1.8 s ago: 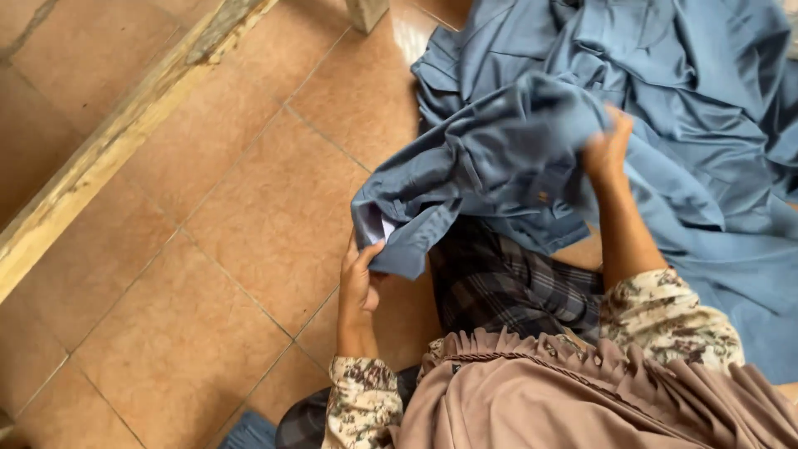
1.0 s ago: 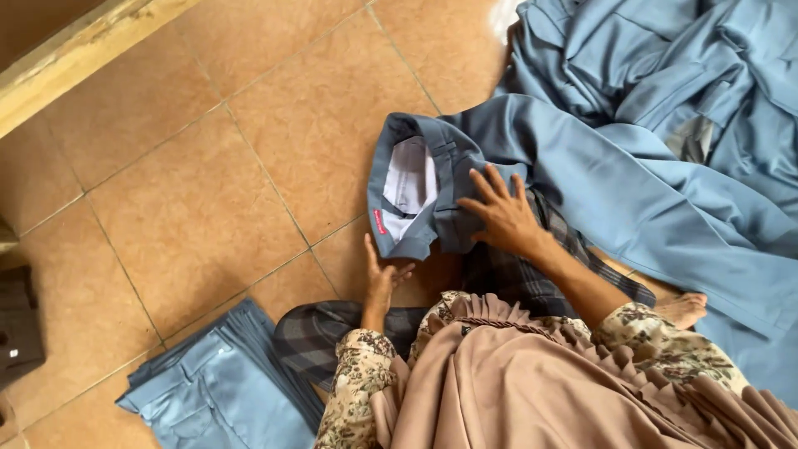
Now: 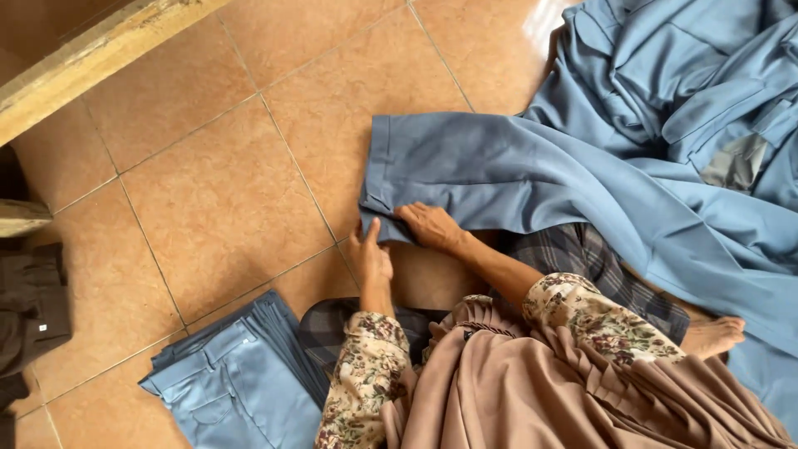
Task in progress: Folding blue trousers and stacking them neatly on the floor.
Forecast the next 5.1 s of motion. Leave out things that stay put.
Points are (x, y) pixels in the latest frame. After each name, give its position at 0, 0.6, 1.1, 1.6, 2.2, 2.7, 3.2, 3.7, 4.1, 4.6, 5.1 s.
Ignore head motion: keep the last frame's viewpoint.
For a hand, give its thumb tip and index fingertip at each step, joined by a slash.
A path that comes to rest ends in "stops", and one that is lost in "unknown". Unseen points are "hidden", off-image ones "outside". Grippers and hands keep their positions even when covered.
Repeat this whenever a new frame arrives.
blue trousers: (561, 181) (548, 188) (459, 182) (403, 210) (402, 203) (401, 213) (358, 227) (355, 234) (356, 230) (350, 222) (351, 223)
left hand: (375, 214)/(353, 219) (371, 212)/(361, 227) (249, 222)/(241, 239) (254, 315)/(212, 299) (334, 239)/(354, 257) (342, 233)/(339, 246) (231, 296)/(257, 295) (296, 285)/(308, 293) (306, 287)/(320, 296) (219, 324)/(223, 311) (231, 252)/(238, 256)
right hand: (399, 220)/(398, 215) (418, 243)/(405, 233) (455, 214)/(459, 218) (442, 229)/(435, 230) (451, 223)/(442, 226) (523, 206)/(531, 195) (492, 196)/(488, 185) (506, 193)/(511, 193) (499, 191)/(503, 188) (449, 132)/(434, 92) (475, 134)/(479, 98)

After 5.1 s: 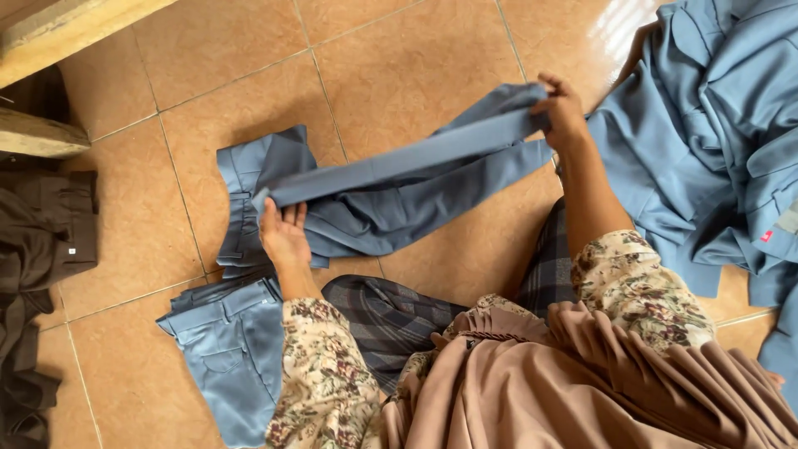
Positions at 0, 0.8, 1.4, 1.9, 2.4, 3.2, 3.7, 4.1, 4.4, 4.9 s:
blue trousers: (387, 187) (385, 183) (398, 161) (389, 168) (346, 160) (370, 194) (378, 205) (373, 207) (372, 205) (402, 193)
left hand: (266, 198)/(272, 203) (316, 212)/(314, 209) (379, 186)/(375, 170) (441, 238)/(439, 211) (422, 226)/(409, 208) (318, 228)/(327, 232) (334, 257)/(327, 266) (337, 256)/(330, 265) (336, 254)/(331, 263) (339, 251)/(340, 255)
right hand: (532, 111)/(544, 72) (560, 146)/(563, 131) (538, 92)/(546, 86) (495, 97)/(506, 90) (378, 48)/outside (531, 143)/(539, 131) (538, 157)/(549, 151) (528, 160)/(538, 153) (520, 149)/(526, 142) (593, 143)/(609, 130)

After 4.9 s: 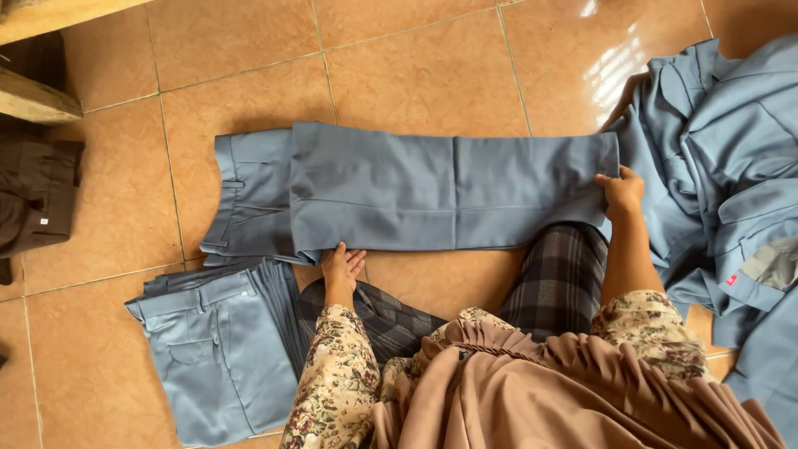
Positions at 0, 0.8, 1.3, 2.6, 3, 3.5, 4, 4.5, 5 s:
blue trousers: (411, 193) (460, 168) (400, 179) (388, 189) (384, 188) (420, 195) (424, 191) (410, 202) (420, 212)
left hand: (340, 242)/(339, 247) (406, 226)/(408, 222) (408, 201)/(426, 203) (395, 230)/(377, 214) (391, 240)/(368, 221) (424, 237)/(409, 216) (492, 282)/(481, 286) (345, 245)/(328, 237) (371, 252)/(344, 256)
right hand: (598, 174)/(614, 164) (757, 79)/outside (495, 144)/(512, 86) (533, 199)/(540, 184) (519, 197)/(535, 184) (564, 199)/(570, 180) (372, 206)/(381, 157) (433, 295)/(428, 256) (448, 292)/(444, 248)

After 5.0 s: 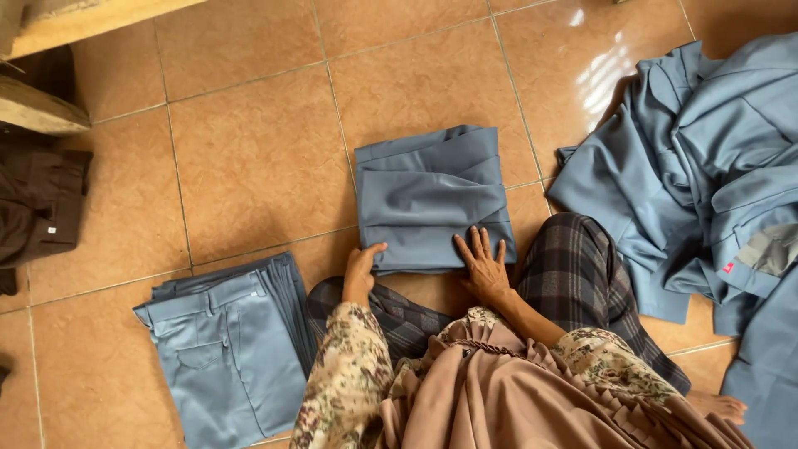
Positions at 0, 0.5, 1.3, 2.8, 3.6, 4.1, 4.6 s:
blue trousers: (433, 202) (374, 198) (415, 196) (420, 186) (422, 191) (418, 175) (433, 177)
left hand: (387, 242)/(357, 248) (413, 196)/(374, 185) (390, 251)/(367, 251) (367, 236)/(360, 239) (367, 225)/(356, 228) (336, 210)/(347, 218) (367, 217)/(363, 225)
right hand: (461, 280)/(457, 236) (451, 261)/(464, 248) (479, 246)/(487, 240) (485, 219)/(495, 214) (474, 180)/(488, 179) (463, 133)/(466, 133) (491, 197)/(498, 192)

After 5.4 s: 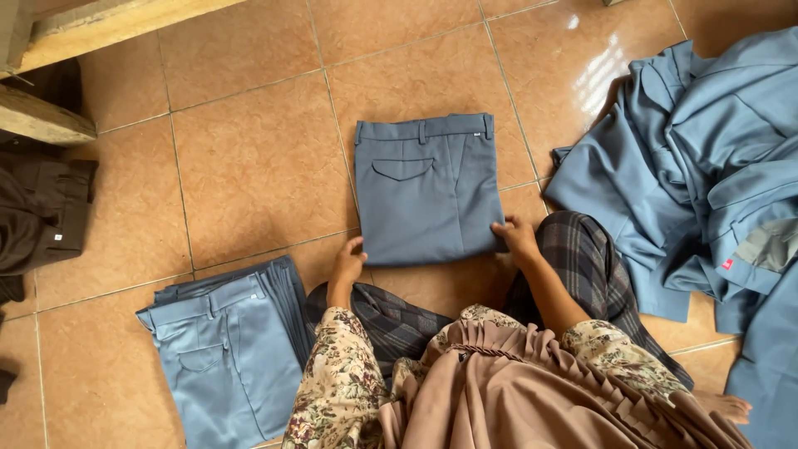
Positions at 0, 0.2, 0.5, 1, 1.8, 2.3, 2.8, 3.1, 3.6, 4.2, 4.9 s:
blue trousers: (428, 191) (428, 187) (431, 168) (427, 203) (418, 209) (418, 225) (364, 234) (213, 323) (238, 358) (227, 364) (227, 364)
left hand: (366, 253)/(362, 238) (368, 243)/(356, 222) (342, 190)/(342, 173) (366, 262)/(359, 248) (445, 264)/(436, 282) (420, 273)/(404, 266) (325, 305)/(309, 292) (240, 427)/(205, 417) (293, 420)/(285, 422) (231, 401)/(199, 410) (276, 283)/(243, 277)
right hand: (493, 223)/(500, 215) (494, 215)/(506, 194) (511, 156)/(523, 126) (492, 251)/(488, 237) (464, 268)/(480, 250) (492, 197)/(492, 205) (411, 139)/(423, 124) (235, 220)/(261, 191) (261, 287)/(268, 264) (245, 324)/(215, 312) (294, 265)/(278, 241)

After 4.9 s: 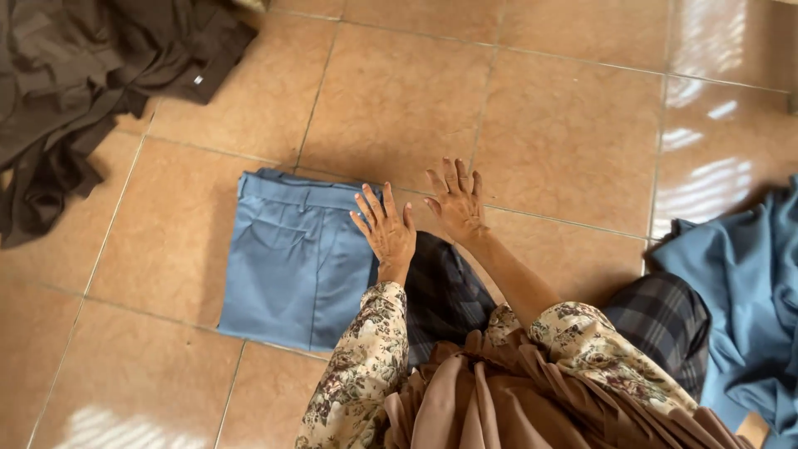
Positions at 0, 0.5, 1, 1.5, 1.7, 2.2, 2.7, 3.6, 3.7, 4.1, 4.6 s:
left hand: (407, 205)/(386, 184) (539, 193)/(525, 166) (679, 245)/(680, 213) (755, 353)/(790, 331) (759, 359)/(795, 339) (752, 338)/(762, 315) (742, 291)/(727, 264) outside outside outside outside
right hand: (427, 198)/(430, 169) (560, 200)/(581, 173) (693, 253)/(730, 239) outside outside outside (750, 332)/(789, 303) outside outside outside outside

